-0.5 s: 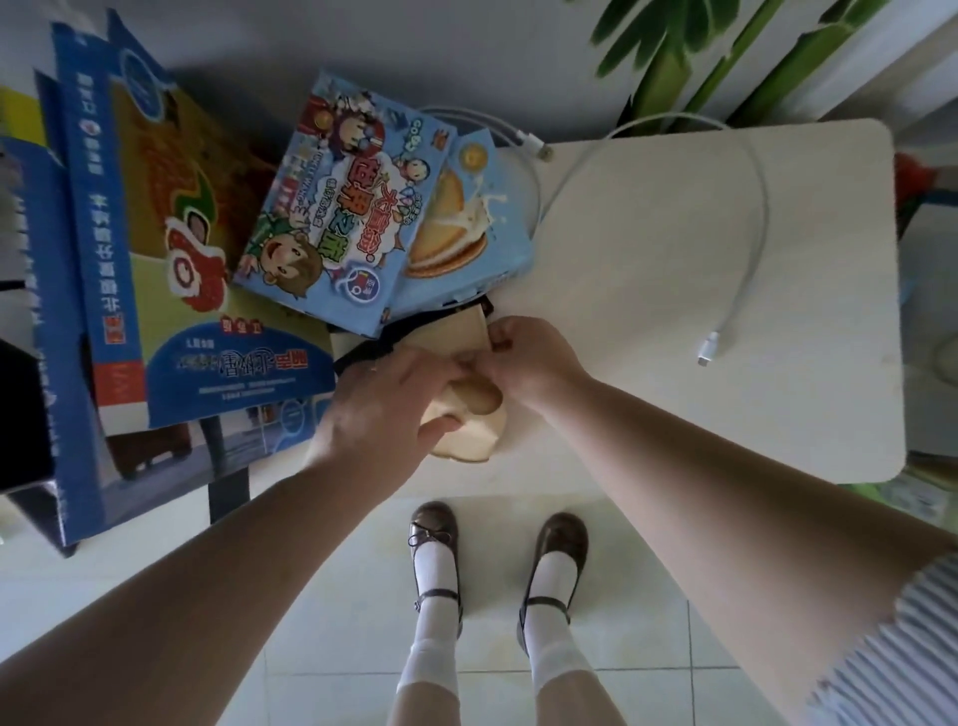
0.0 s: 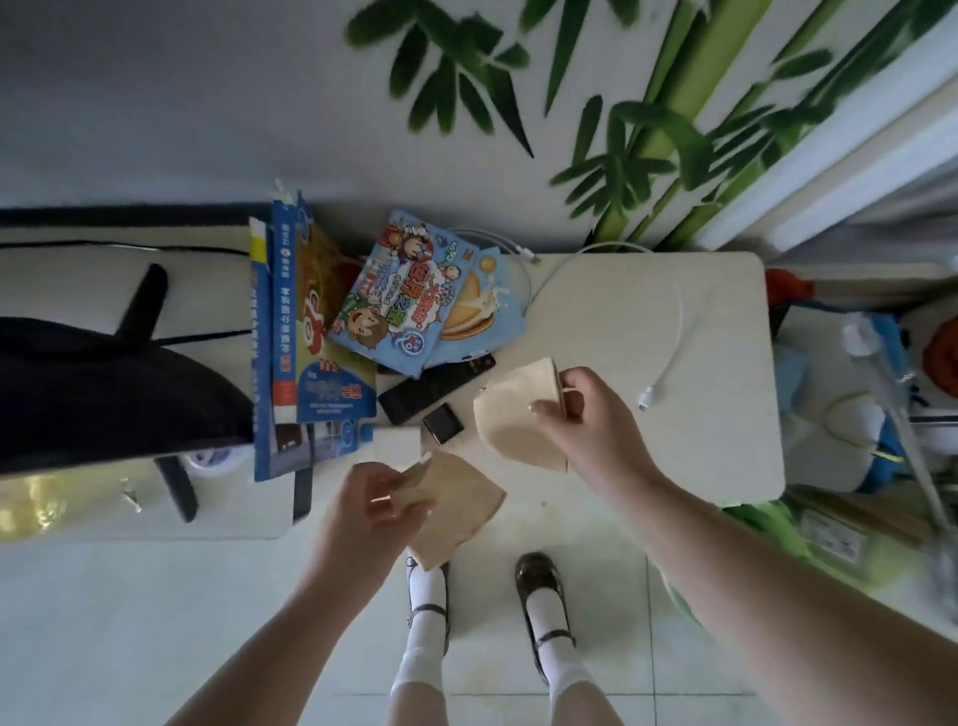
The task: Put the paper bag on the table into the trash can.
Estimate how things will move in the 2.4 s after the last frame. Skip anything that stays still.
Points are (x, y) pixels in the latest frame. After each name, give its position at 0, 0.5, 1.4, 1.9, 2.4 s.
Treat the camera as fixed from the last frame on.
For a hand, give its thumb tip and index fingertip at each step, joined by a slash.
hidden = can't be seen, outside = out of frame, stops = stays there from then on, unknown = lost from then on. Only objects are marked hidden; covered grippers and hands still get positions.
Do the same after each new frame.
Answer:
folded brown paper bag: (448, 506) outside hidden hidden outside
folded brown paper bag: (521, 415) outside hidden hidden outside
left hand: (429, 504)/(405, 479) outside unknown
right hand: (532, 403)/(542, 390) outside unknown

